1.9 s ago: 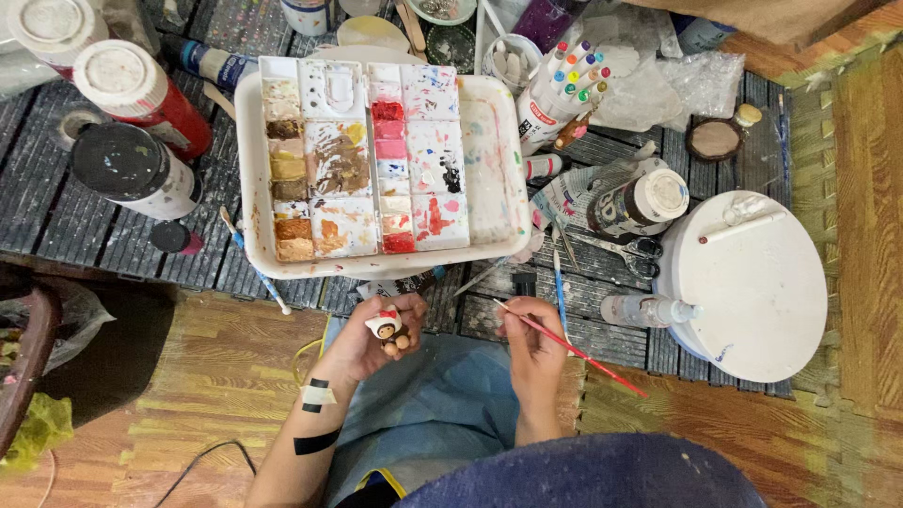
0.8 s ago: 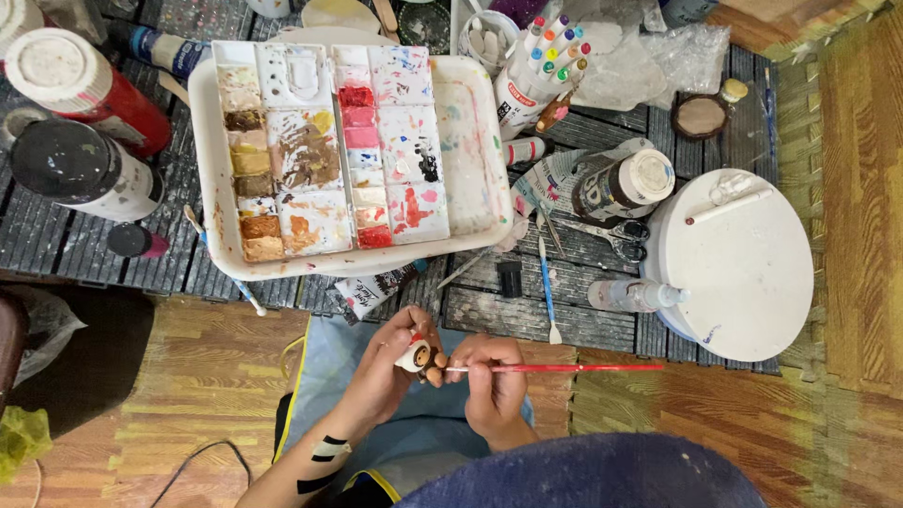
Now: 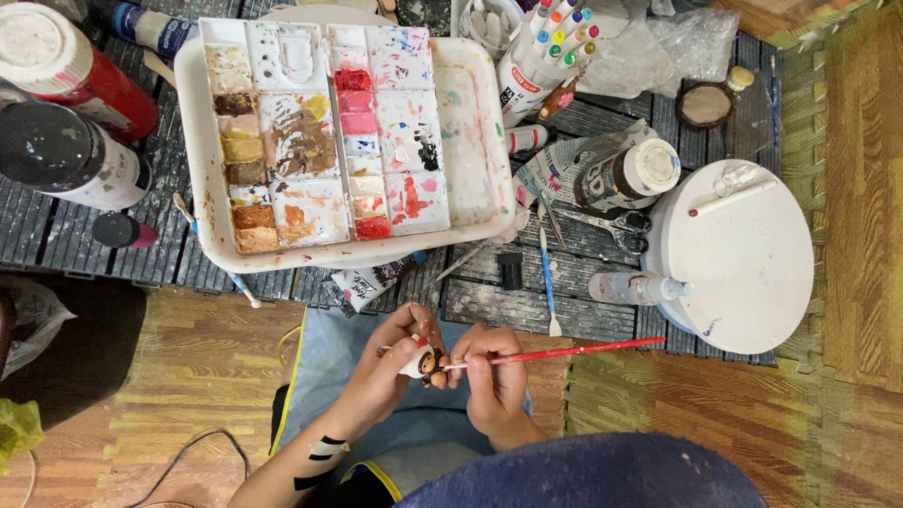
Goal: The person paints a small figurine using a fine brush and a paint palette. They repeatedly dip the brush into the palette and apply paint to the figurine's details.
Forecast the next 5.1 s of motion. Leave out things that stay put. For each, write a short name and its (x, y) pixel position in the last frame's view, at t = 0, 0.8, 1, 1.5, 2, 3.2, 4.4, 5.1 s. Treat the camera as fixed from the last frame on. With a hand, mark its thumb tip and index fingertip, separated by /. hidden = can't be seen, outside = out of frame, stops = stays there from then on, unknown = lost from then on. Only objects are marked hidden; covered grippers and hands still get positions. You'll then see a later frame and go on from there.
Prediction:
small white-hooded figurine: (425, 363) (423, 365) (424, 365) (348, 337) (336, 324) (418, 352) (426, 365) (427, 368)
fine red paintbrush: (550, 353) (545, 350) (544, 352) (572, 276) (505, 159) (548, 372) (558, 376) (557, 376)
left hand: (408, 339)/(425, 336) (406, 340)/(423, 338) (409, 341)/(424, 337) (330, 319)/(360, 309) (303, 316)/(345, 291) (432, 384)/(401, 322) (443, 394)/(402, 343) (446, 395)/(401, 345)
right hand: (476, 356)/(472, 356) (473, 358)/(468, 356) (473, 358)/(467, 353) (478, 253)/(476, 251) (450, 154)/(455, 156) (488, 366)/(476, 361) stops

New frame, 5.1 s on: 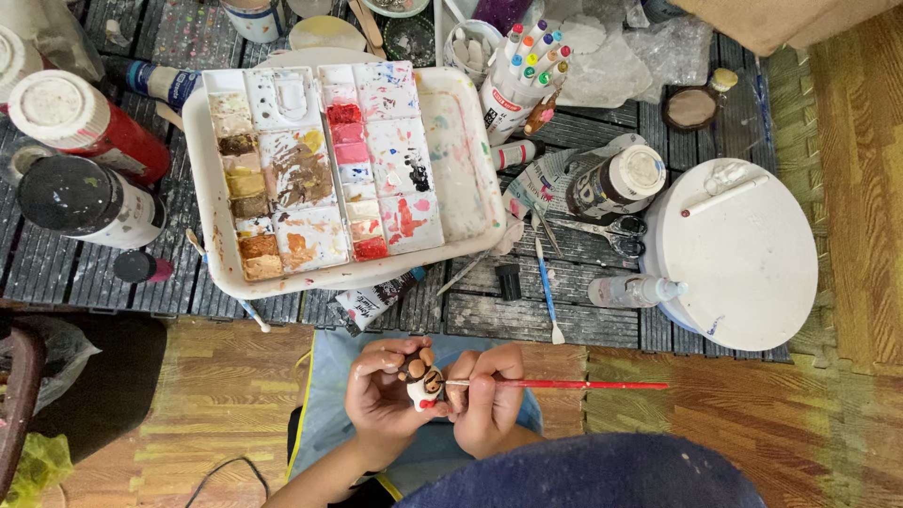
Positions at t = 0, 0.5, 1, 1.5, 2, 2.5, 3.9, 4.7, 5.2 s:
small white-hooded figurine: (426, 384) (425, 383) (425, 385) (424, 385) (424, 384) (421, 377) (366, 337) (363, 334) (407, 355)
fine red paintbrush: (553, 384) (554, 383) (555, 385) (555, 383) (554, 382) (565, 371) (513, 169) (514, 199) (528, 363)
left hand: (447, 410)/(399, 363) (447, 409)/(398, 362) (446, 410)/(399, 365) (445, 412)/(396, 365) (446, 410)/(397, 362) (432, 409)/(399, 349) (341, 312)/(376, 324) (334, 315)/(366, 317) (401, 370)/(384, 321)
right hand: (486, 380)/(473, 375) (487, 381)/(474, 376) (487, 381)/(474, 376) (488, 382)/(475, 377) (487, 379)/(474, 376) (537, 370)/(511, 367) (449, 169)/(462, 176) (449, 191)/(453, 190) (487, 357)/(476, 357)

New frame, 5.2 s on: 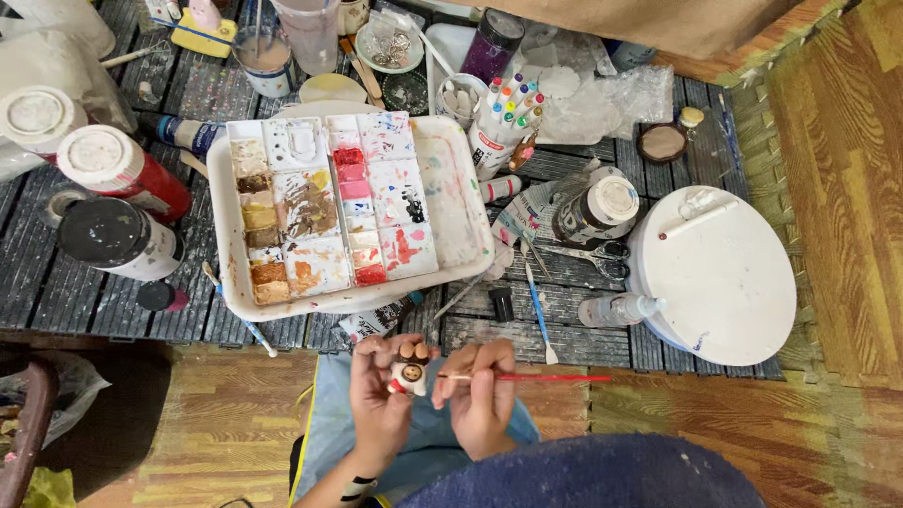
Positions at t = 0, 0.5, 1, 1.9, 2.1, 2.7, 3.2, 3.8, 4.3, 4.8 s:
small white-hooded figurine: (408, 374) (414, 388) (413, 388) (412, 390) (412, 390) (412, 387) (384, 383) (256, 390) (232, 383) (227, 388)
fine red paintbrush: (522, 377) (541, 397) (542, 398) (543, 400) (543, 400) (543, 401) (590, 364) (411, 94) (406, 76) (405, 100)
left hand: (402, 388)/(386, 343) (430, 410)/(388, 356) (432, 410)/(388, 360) (436, 415)/(388, 365) (434, 414)/(385, 366) (435, 411)/(384, 362) (393, 404)/(345, 357) (225, 346)/(255, 329) (202, 347)/(252, 336) (190, 360)/(249, 352)
right hand: (483, 372)/(473, 372) (471, 388)/(468, 384) (469, 387)/(466, 383) (470, 390)/(467, 386) (469, 390)/(466, 386) (467, 389)/(466, 386) (523, 326)/(521, 332) (415, 88)/(419, 72) (427, 86)/(428, 64) (428, 90)/(423, 67)

